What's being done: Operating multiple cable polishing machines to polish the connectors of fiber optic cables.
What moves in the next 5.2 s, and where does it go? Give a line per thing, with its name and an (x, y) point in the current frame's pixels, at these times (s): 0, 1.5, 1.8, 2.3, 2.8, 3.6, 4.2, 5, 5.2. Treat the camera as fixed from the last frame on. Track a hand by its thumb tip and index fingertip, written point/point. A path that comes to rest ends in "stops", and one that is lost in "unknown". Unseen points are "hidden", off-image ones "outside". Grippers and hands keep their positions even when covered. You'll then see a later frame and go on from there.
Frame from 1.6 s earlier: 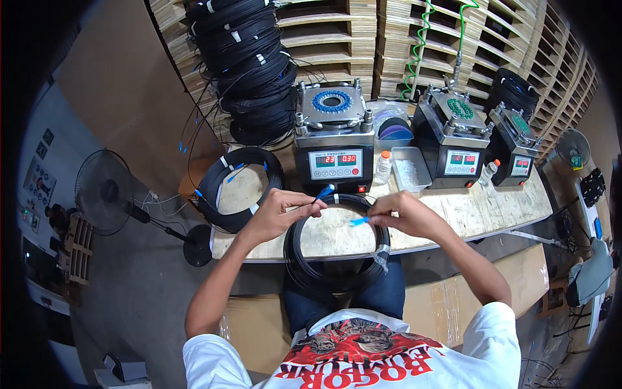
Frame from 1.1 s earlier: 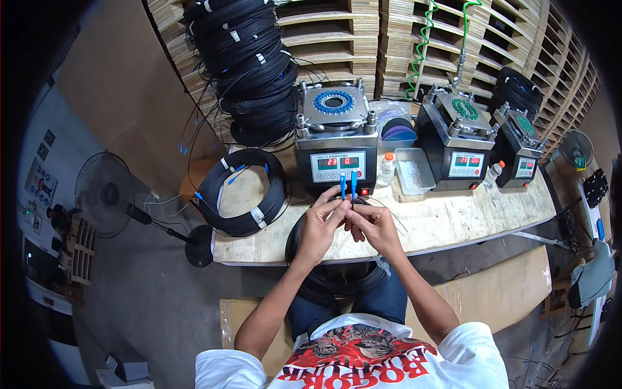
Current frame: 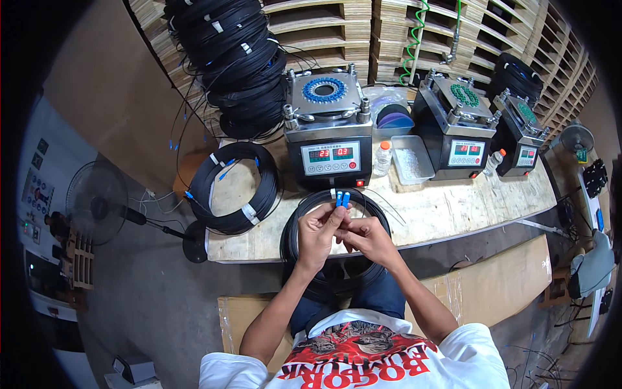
left hand: (342, 210)/(348, 208) (323, 230)/(331, 231) (327, 228)/(335, 229) (324, 229)/(330, 230) (328, 228)/(335, 231) (346, 232)/(353, 237) (346, 231)/(353, 237) (345, 230)/(353, 234) (333, 234)/(340, 236)
right hand: (338, 233)/(336, 238) (407, 168)/(404, 163) (405, 166)/(408, 162) (400, 169)/(404, 168) (409, 159)/(408, 153) (362, 218)/(358, 212) (358, 223)/(354, 213) (364, 214)/(360, 205) (399, 171)/(398, 163)

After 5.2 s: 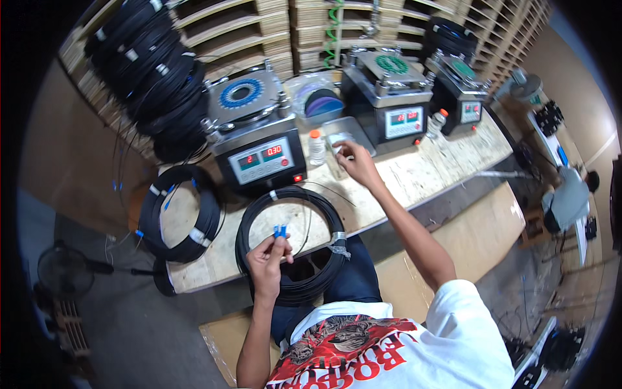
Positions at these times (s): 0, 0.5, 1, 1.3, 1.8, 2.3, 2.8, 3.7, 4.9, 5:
left hand: (282, 238)/(290, 238) (277, 241)/(286, 241) (279, 240)/(287, 239) (277, 240)/(285, 240) (280, 239)/(288, 238) (291, 235)/(299, 240) (295, 236)/(303, 241) (297, 238)/(304, 243) (290, 267)/(291, 260) (289, 269)/(288, 262)
right hand: (339, 156)/(336, 148) (347, 156)/(347, 151) (351, 145)/(349, 145) (352, 143)/(352, 141) (340, 142)/(339, 141) (295, 216)/(292, 212) (298, 221)/(293, 215) (302, 226)/(296, 220) (331, 255)/(320, 252) (334, 251)/(322, 250)

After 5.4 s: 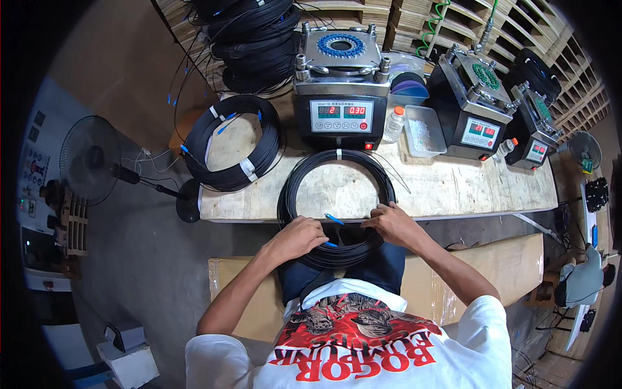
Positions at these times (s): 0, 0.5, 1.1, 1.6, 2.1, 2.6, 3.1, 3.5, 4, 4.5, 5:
black fiber cable coil with blue connectors: (337, 209) (338, 209) (340, 210) (340, 160) (292, 143) (208, 134) (236, 138) (237, 142) (236, 140) (230, 136) (224, 142)
left hand: (326, 241)/(323, 239) (314, 256)/(342, 246) (307, 247)/(334, 237) (312, 165)/(308, 118) (255, 124)/(236, 92) (188, 90)/(185, 83) (211, 103)/(209, 103) (213, 104)/(210, 106) (211, 105)/(209, 106) (201, 102)/(198, 106) (199, 109)/(196, 113)
right hand: (381, 227)/(367, 225) (386, 252)/(369, 232) (394, 246)/(384, 219) (378, 158)/(384, 128) (333, 104)/(331, 75) (226, 80)/(229, 65) (243, 100)/(244, 88) (246, 98)/(245, 89) (243, 98)/(243, 88) (231, 92)/(232, 84) (229, 102)/(229, 93)

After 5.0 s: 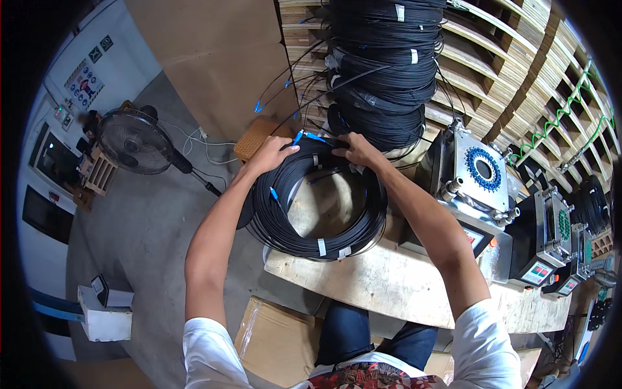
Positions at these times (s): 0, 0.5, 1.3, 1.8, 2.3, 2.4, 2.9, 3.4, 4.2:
black fiber cable coil with blue connectors: (315, 196) (329, 196) (324, 200) (331, 198) (326, 197) (328, 196) (334, 210) stops
left hand: (300, 147)/(291, 146) (311, 145)/(304, 145) (296, 169)/(297, 138) (297, 169)/(298, 149) (292, 172)/(290, 139) (295, 170)/(292, 138) (351, 180)/(354, 169) (521, 324)/(523, 313) (596, 261)/(593, 259)
right hand: (335, 153)/(336, 140) (344, 150)/(346, 135) (352, 173)/(349, 141) (360, 166)/(352, 138) (355, 167)/(349, 138) (358, 165)/(354, 137) (402, 178)/(393, 158) (542, 316)/(545, 303) (586, 293)/(584, 287)

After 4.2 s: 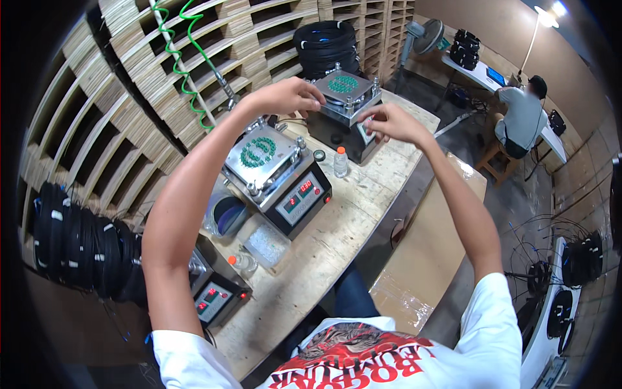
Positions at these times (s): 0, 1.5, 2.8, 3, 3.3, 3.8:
black fiber cable coil with blue connectors: (326, 35) (331, 31) (397, 72) (406, 95) (403, 105) (381, 98)
left hand: (320, 109)/(324, 107) (307, 45)/(300, 53) (361, 51)/(352, 65) (370, 82)/(352, 83) (361, 101)/(348, 101) (336, 96)/(331, 102)
right hand: (367, 126)/(360, 124) (348, 30)/(353, 32) (401, 40)/(385, 26) (400, 72)/(384, 58) (392, 84)/(376, 73) (370, 77)/(354, 69)

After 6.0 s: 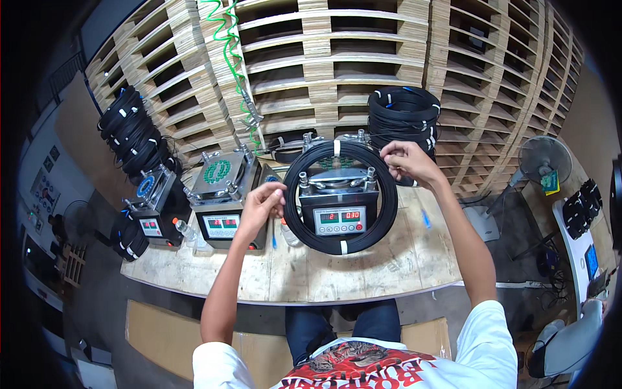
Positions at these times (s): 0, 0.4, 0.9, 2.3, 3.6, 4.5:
left hand: (281, 189)/(286, 184) (314, 227)/(317, 213) (322, 211)/(326, 202) (357, 179)/(356, 179) (347, 167)/(343, 171) (198, 221)/(201, 224)
right hand: (386, 158)/(384, 156) (377, 224)/(371, 212) (365, 216)/(356, 200) (354, 195)/(348, 195) (352, 198)/(348, 205) (374, 196)/(368, 197)

